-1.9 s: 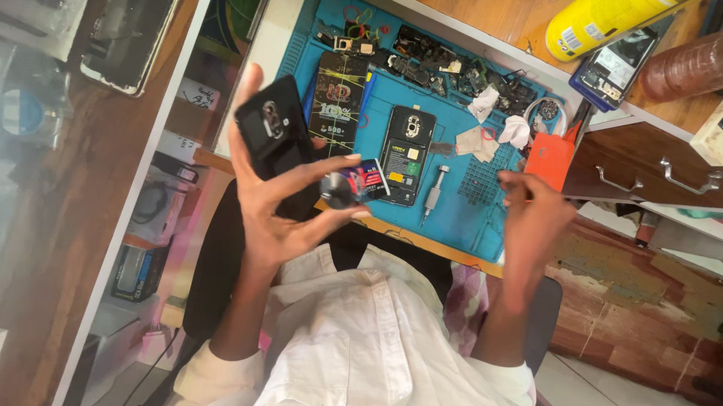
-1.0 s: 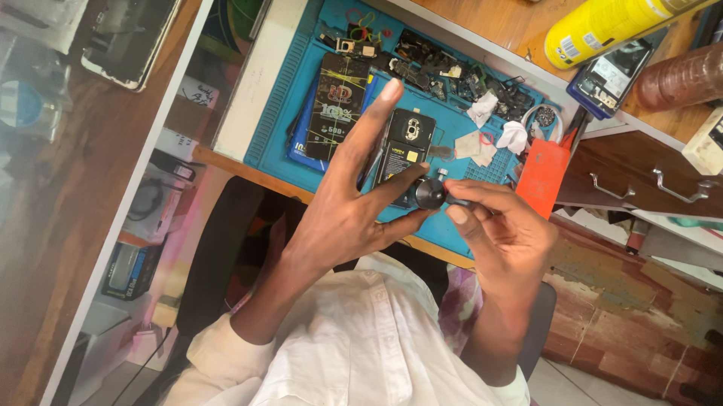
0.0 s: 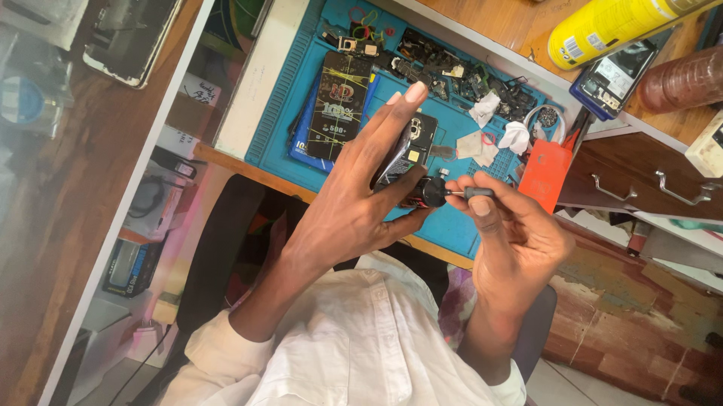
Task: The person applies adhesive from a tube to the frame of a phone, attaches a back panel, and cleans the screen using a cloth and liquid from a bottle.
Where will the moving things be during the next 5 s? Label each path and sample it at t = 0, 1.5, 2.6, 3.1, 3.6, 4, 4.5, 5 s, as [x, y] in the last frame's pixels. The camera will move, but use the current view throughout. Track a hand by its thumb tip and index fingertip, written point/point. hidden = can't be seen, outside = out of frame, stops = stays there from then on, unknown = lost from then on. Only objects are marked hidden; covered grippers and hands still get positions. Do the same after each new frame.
dark glass phone back panel: [390, 158] [374, 177] [487, 187] [463, 210] [465, 211] [464, 211] [428, 183] [412, 177]
black smartphone: [412, 151] [412, 151] [412, 151] [412, 151] [412, 151] [423, 192] [408, 200] [408, 198]
red and blue adhesive tube: [428, 192] [491, 212] hidden [513, 235] stops
left hand: [427, 214]/[423, 173] [409, 189]/[369, 82] [403, 129]/[408, 112] [415, 120]/[402, 123] [422, 122]/[405, 116] [417, 147]/[400, 102] [357, 118]/[416, 109] [357, 122]/[421, 108]
right hand: [476, 197]/[484, 176] [481, 200]/[504, 195] [517, 204]/[486, 164] [490, 228]/[472, 189] [489, 230]/[475, 192] [488, 229]/[470, 188] [404, 204]/[463, 160] [388, 199]/[438, 157]

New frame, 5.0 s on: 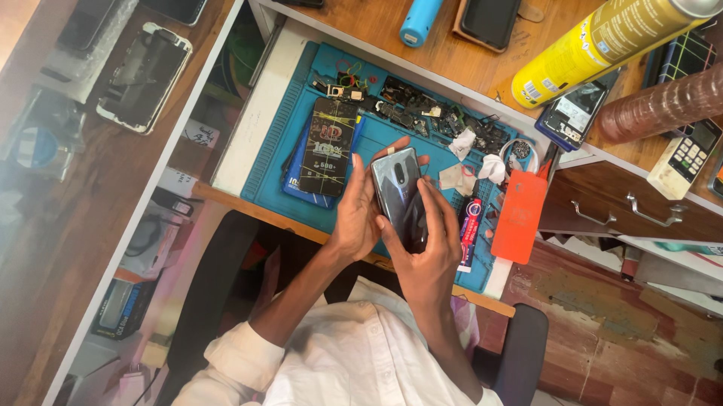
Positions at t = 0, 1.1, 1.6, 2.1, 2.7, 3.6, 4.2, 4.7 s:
dark glass phone back panel: [401, 201] [403, 203] [400, 209] [410, 229] [409, 231] [399, 232] [380, 205] [374, 197]
black smartphone: [390, 203] [401, 204] [400, 207] [409, 225] [410, 227] [400, 228] [382, 202] [377, 195]
left hand: [351, 155]/[406, 142] [389, 172]/[411, 140] [388, 169]/[413, 145] [405, 194]/[424, 185] [402, 189]/[421, 187] [383, 175]/[403, 181] [352, 156]/[385, 150] [366, 153]/[387, 128]
right hand: [381, 221]/[422, 182] [380, 223]/[426, 188] [415, 218]/[435, 194] [443, 192]/[441, 174] [436, 188]/[441, 174] [420, 202]/[425, 171] [418, 235]/[413, 223] [434, 226]/[410, 218]

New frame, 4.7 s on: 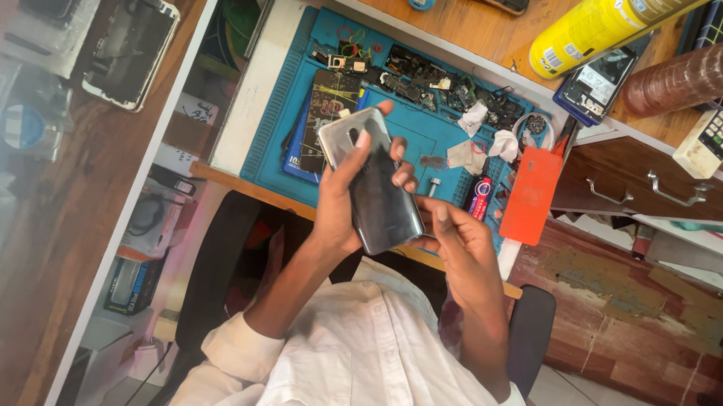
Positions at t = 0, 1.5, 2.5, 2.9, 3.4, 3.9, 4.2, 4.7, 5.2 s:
black smartphone: [373, 183] [366, 173] [362, 183] [393, 192] [390, 211] [382, 196] [369, 186] [370, 184] [322, 205]
clear screen film with yellow print: hidden hidden hidden [393, 192] [390, 211] [386, 213] [406, 269] [519, 259] [424, 169]
left hand: [363, 136]/[387, 107] [325, 137]/[348, 96] [326, 151]/[353, 107] [339, 148]/[400, 143] [362, 186]/[419, 208] [341, 167]/[401, 172] [319, 142]/[405, 138] [320, 140]/[399, 133] [277, 175]/[339, 157]
right hand: [437, 213]/[412, 204] [381, 237]/[371, 202] [358, 235]/[373, 181] [411, 215]/[401, 183] [438, 180]/[447, 157] [411, 228]/[413, 223] [470, 306]/[471, 296] [616, 224]/[622, 236] [442, 181]/[436, 186]

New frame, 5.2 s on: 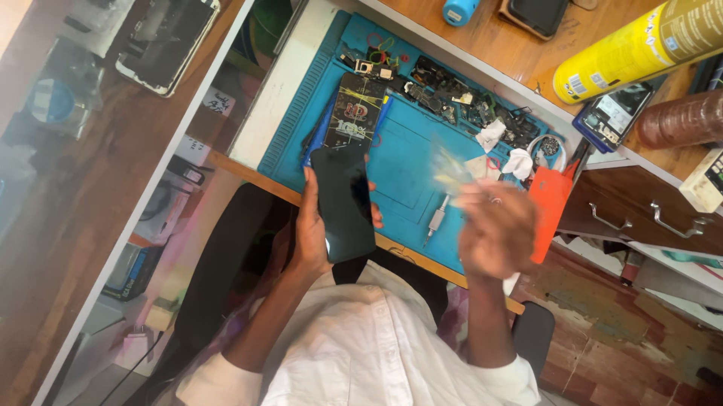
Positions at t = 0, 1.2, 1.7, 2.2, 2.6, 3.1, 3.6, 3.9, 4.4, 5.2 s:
black smartphone: [342, 204] [373, 205] [370, 206] [368, 208] [371, 209] [376, 230] [395, 226] [402, 230] [411, 238] [437, 255]
clear screen film with yellow print: [454, 178] [410, 174] [416, 174] [576, 275] hidden hidden hidden hidden hidden hidden
pink rubber band: [494, 165] [494, 165] [494, 165] [494, 165] [494, 165] [492, 162] [450, 202] [446, 216] [516, 235] [473, 265]
left hand: [302, 170]/[363, 159] [358, 166]/[393, 173] [346, 168]/[394, 172] [344, 170]/[392, 169] [369, 174]/[397, 174] [399, 221]/[408, 205] [412, 221]/[423, 215] [418, 222]/[436, 215] [427, 235]/[456, 217] [441, 279]/[467, 238]
right hand: [471, 192]/[465, 196] [418, 158]/[422, 154] [420, 196]/[416, 182] [598, 282]/[595, 271] [578, 236]/[577, 253] [491, 165]/[493, 160] [462, 200]/[459, 193] [450, 215]/[437, 212] [558, 278]/[552, 207] [443, 296]/[447, 223]

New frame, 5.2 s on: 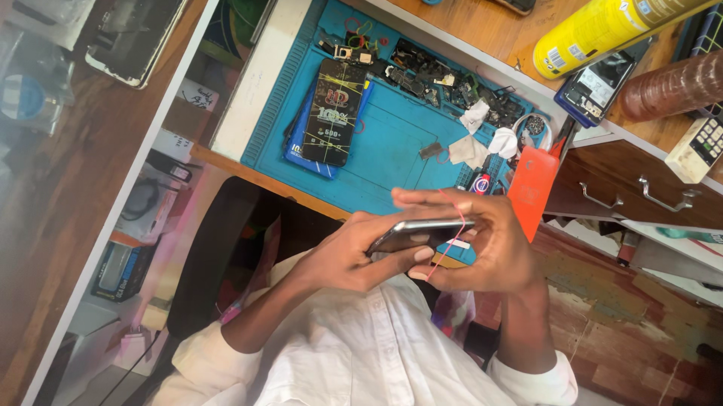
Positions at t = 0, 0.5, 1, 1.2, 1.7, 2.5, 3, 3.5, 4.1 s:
black smartphone: [418, 235] [402, 200] [411, 210] [365, 203] [362, 202] [385, 202] [373, 210] [388, 233] [396, 243]
pink rubber band: [452, 240] [428, 202] [463, 232] [437, 169] hidden hidden hidden hidden hidden
crumpled white cleaning cloth: [474, 116] [474, 116] [474, 116] [474, 116] [470, 116] [450, 142] [437, 153] [465, 185] [466, 208]
brown plastic bottle: [673, 88] [673, 88] [673, 88] [673, 88] [673, 88] [673, 88] [677, 89] [623, 182] [581, 196]
left hand: [423, 258]/[447, 216] [421, 192]/[434, 168] [412, 227]/[429, 190] [381, 203]/[392, 168] [371, 182]/[393, 155] [396, 177]/[428, 162] [377, 183]/[411, 154] [389, 207]/[435, 187] [402, 224]/[442, 203]
right hand: [427, 276]/[426, 202] [409, 272]/[401, 230] [450, 268]/[440, 208] [431, 190]/[430, 160] [461, 132]/[468, 122] [451, 158]/[468, 113] [649, 77]/[677, 57] [565, 155]/[613, 130] [532, 171]/[581, 150]

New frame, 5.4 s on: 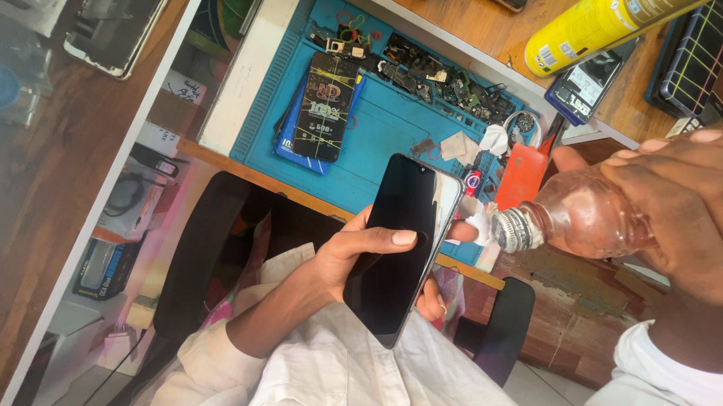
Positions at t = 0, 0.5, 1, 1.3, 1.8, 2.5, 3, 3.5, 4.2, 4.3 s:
black smartphone: [402, 249] [403, 251] [411, 253] [417, 247] [404, 244] [401, 219] [396, 202] [399, 203] [394, 209] [384, 193]
crumpled white cleaning cloth: [478, 221] [481, 224] [485, 227] [490, 218] [476, 215] [516, 183] [434, 202] [428, 201] [426, 220] [416, 221]
brown plastic bottle: [599, 213] [600, 207] [593, 217] [585, 193] [683, 97] [671, 95] stops
left hand: [404, 237]/[451, 209] [404, 240]/[452, 221] [415, 241]/[458, 225] [425, 236]/[465, 210] [411, 229]/[448, 210] [412, 196]/[434, 187] [406, 176]/[409, 158] [410, 183]/[405, 158] [399, 178]/[400, 152] [385, 167]/[389, 146]
right hand: [570, 180]/[613, 163] [573, 182]/[620, 156] [549, 184]/[596, 173] [545, 171]/[604, 156] outside [527, 194]/[532, 180] [437, 211]/[444, 194] [429, 222]/[436, 211] [426, 220]/[439, 214] [418, 238]/[429, 230]

